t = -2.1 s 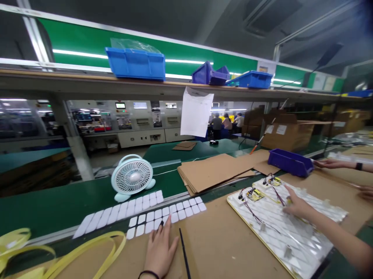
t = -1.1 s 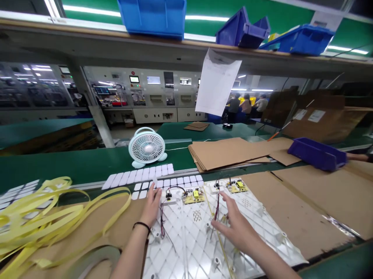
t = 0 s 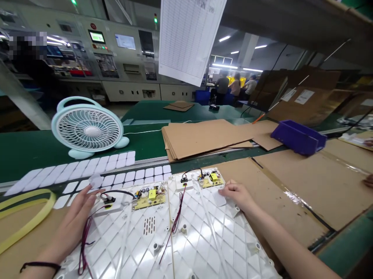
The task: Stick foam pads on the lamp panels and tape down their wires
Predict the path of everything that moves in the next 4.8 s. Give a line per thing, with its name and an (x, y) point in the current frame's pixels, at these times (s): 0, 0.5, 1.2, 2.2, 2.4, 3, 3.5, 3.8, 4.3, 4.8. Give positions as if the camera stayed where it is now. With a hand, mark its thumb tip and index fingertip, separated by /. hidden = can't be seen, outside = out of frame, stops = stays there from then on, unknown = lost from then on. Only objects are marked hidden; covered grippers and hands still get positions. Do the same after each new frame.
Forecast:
white lamp panel with circuit board and wires: (126, 236) (128, 254) stops
white foam pad: (96, 181) (96, 182) (96, 181) (97, 182) (97, 182) (92, 182) (144, 213) (154, 205) (154, 226) (153, 228)
left hand: (95, 193)/(92, 185) (95, 193)/(94, 185) (97, 193)/(94, 185) (97, 193)/(94, 184) (98, 193)/(95, 184) (90, 196)/(88, 184) (117, 238)/(133, 223) (126, 248)/(127, 211) outside/(155, 254) outside/(155, 254)
right hand: (219, 191)/(226, 197) (219, 190)/(225, 197) (218, 193)/(223, 197) (218, 203)/(225, 192) (214, 196)/(224, 190) (223, 197)/(225, 191) (157, 204)/(156, 199) (145, 200)/(152, 206) (142, 222)/(148, 225) (142, 224)/(148, 227)

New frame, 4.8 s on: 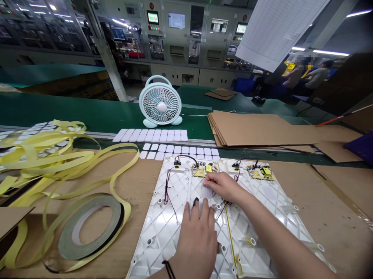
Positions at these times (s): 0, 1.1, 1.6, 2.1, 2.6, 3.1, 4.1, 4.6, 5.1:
roll of black tape with yellow backing: (91, 226) (91, 226) (91, 226) (91, 226) (91, 226) (91, 226) (66, 239) (74, 236) (85, 229)
left hand: (220, 232)/(213, 208) (214, 223)/(212, 211) (217, 224)/(211, 208) (207, 247)/(212, 235) outside outside/(63, 268) outside outside/(95, 261) (63, 249)/(86, 223)
right hand: (205, 183)/(208, 188) (203, 181)/(216, 193) (210, 171)/(212, 183) (210, 187)/(205, 187) (212, 192)/(210, 197) (195, 206)/(187, 215) outside/(75, 265) (85, 277)/outside outside

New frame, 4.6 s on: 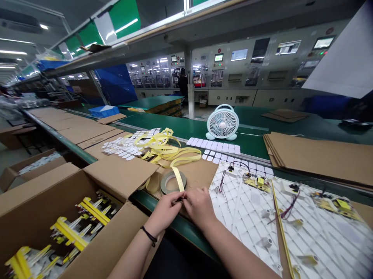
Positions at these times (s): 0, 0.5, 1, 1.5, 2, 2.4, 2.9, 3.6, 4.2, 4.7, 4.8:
strip of black tape: hidden hidden (175, 198) (176, 213) (216, 213) (237, 190) (256, 168) (267, 165) (261, 171) (270, 171) (287, 170)
left hand: (180, 203)/(189, 194) (179, 181)/(183, 177) (170, 201)/(174, 197) (175, 195)/(175, 199) (200, 179)/(205, 180) (231, 172)/(230, 173) (241, 175)/(241, 177) (243, 177)/(243, 178) (247, 180)/(248, 181) (242, 178)/(242, 181) (240, 176)/(241, 179)
right hand: (186, 198)/(185, 200) (177, 220)/(175, 220) (181, 208)/(184, 210) (175, 226)/(177, 228) (225, 206)/(228, 208) (268, 174)/(264, 167) (252, 181)/(258, 163) (253, 179)/(270, 162) (251, 179)/(262, 167) (268, 183)/(273, 165) (279, 183)/(288, 165)

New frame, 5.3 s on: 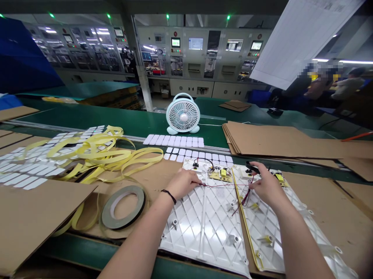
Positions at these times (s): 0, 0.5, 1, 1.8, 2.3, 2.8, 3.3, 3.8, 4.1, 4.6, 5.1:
strip of black tape: (252, 167) (245, 171) (209, 180) (201, 185) (201, 186) (200, 192) (200, 190) stops
right hand: (252, 183)/(249, 164) (251, 174)/(243, 166) (212, 190)/(213, 177) (202, 191)/(205, 178) (201, 199)/(202, 178) (199, 188)/(207, 182) (202, 189)/(204, 183) (204, 188)/(202, 185) (206, 189)/(201, 183) (206, 187)/(202, 182) (205, 188)/(204, 179)

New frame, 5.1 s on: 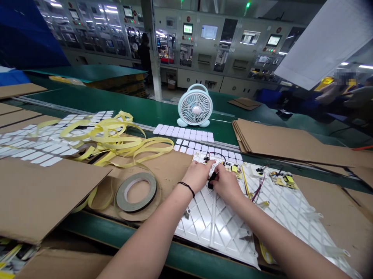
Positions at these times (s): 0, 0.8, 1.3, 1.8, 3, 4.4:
left hand: (207, 174)/(214, 164) (211, 185)/(216, 181) (213, 184)/(215, 182) (212, 183)/(217, 179) (173, 182)/(181, 179) (143, 220)/(150, 215)
right hand: (215, 182)/(215, 173) (216, 182)/(211, 172) (223, 177)/(221, 160) (249, 192)/(243, 187) (255, 184)/(254, 184) (152, 213)/(147, 211)

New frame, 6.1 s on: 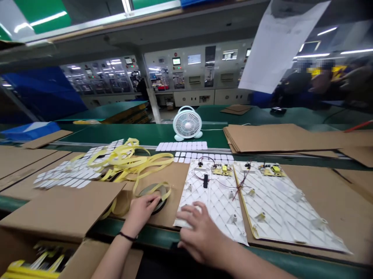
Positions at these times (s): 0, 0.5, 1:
white lamp panel with circuit board and wires: (274, 200) (273, 198) (244, 194)
roll of black tape with yellow backing: (153, 198) (162, 187) (162, 187)
strip of black tape: (174, 246) (307, 168) (264, 162)
left hand: (160, 198)/(162, 197) (221, 183)/(223, 184) (226, 168)/(224, 169)
right hand: (184, 236)/(185, 234) (291, 183)/(309, 169) (262, 171)/(270, 158)

